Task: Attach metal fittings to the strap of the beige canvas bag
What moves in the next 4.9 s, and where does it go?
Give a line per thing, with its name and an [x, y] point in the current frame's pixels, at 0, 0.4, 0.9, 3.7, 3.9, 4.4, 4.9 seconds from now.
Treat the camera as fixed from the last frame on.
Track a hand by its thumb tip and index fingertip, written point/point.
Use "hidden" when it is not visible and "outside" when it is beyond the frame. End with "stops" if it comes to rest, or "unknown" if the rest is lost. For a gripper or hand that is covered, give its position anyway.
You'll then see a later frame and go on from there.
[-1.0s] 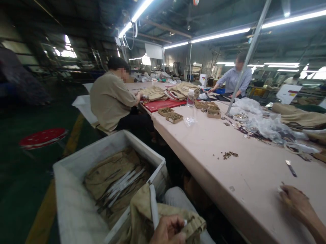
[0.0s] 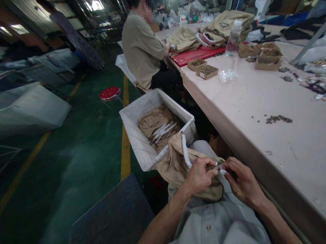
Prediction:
beige canvas bag with white-wrapped strap: [187, 171] [187, 171] [186, 173] [204, 183] [202, 185] [199, 184] [204, 168]
left hand: [218, 174]/[217, 169] [217, 178]/[219, 174] [216, 181]/[216, 175] [190, 159]/[192, 159] [193, 162]/[194, 163] [193, 164]/[191, 166] [192, 151]/[190, 158]
right hand: [225, 173]/[224, 174] [225, 175]/[224, 171] [224, 179]/[221, 177] [252, 153]/[245, 145] [221, 161]/[216, 142] [221, 154]/[224, 158] [260, 125]/[257, 123]

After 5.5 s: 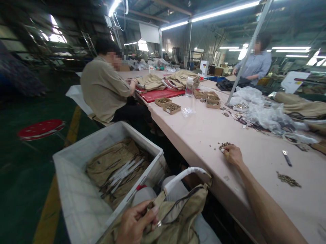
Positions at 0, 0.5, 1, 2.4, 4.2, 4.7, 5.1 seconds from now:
beige canvas bag with white-wrapped strap: [176, 220] outside outside outside [176, 215] [174, 231] outside
left hand: [158, 207]/[157, 220] [157, 224]/[161, 224] [155, 233]/[162, 226] [170, 239]/[172, 221] [161, 215]/[164, 211] unknown
right hand: [226, 147]/[227, 143] [222, 153]/[228, 156] [222, 158]/[227, 158] [179, 220]/[182, 221] [216, 152]/[217, 155] [210, 148]/[213, 150] [211, 152]/[209, 153]

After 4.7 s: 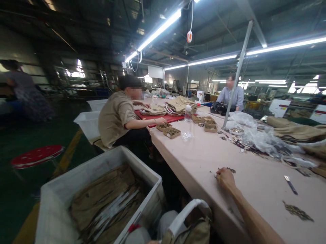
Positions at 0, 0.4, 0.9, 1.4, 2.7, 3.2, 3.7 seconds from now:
right hand: [215, 173]/[218, 174] [215, 177]/[214, 178] outside outside outside outside outside

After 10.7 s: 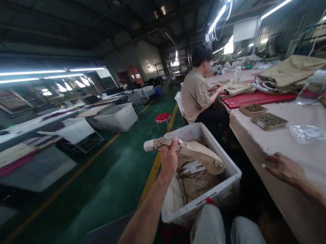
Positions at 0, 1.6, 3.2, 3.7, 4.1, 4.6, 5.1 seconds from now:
beige canvas bag with white-wrapped strap: [196, 155] outside hidden hidden hidden outside outside
right hand: [266, 163]/[267, 159] outside unknown

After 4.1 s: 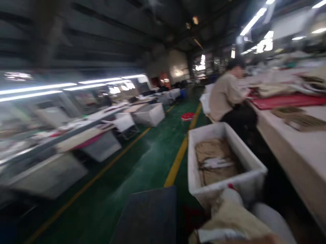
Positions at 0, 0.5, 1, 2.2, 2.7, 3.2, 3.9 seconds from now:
beige canvas bag with white-wrapped strap: hidden [282, 224] [289, 214] outside outside outside [267, 240]

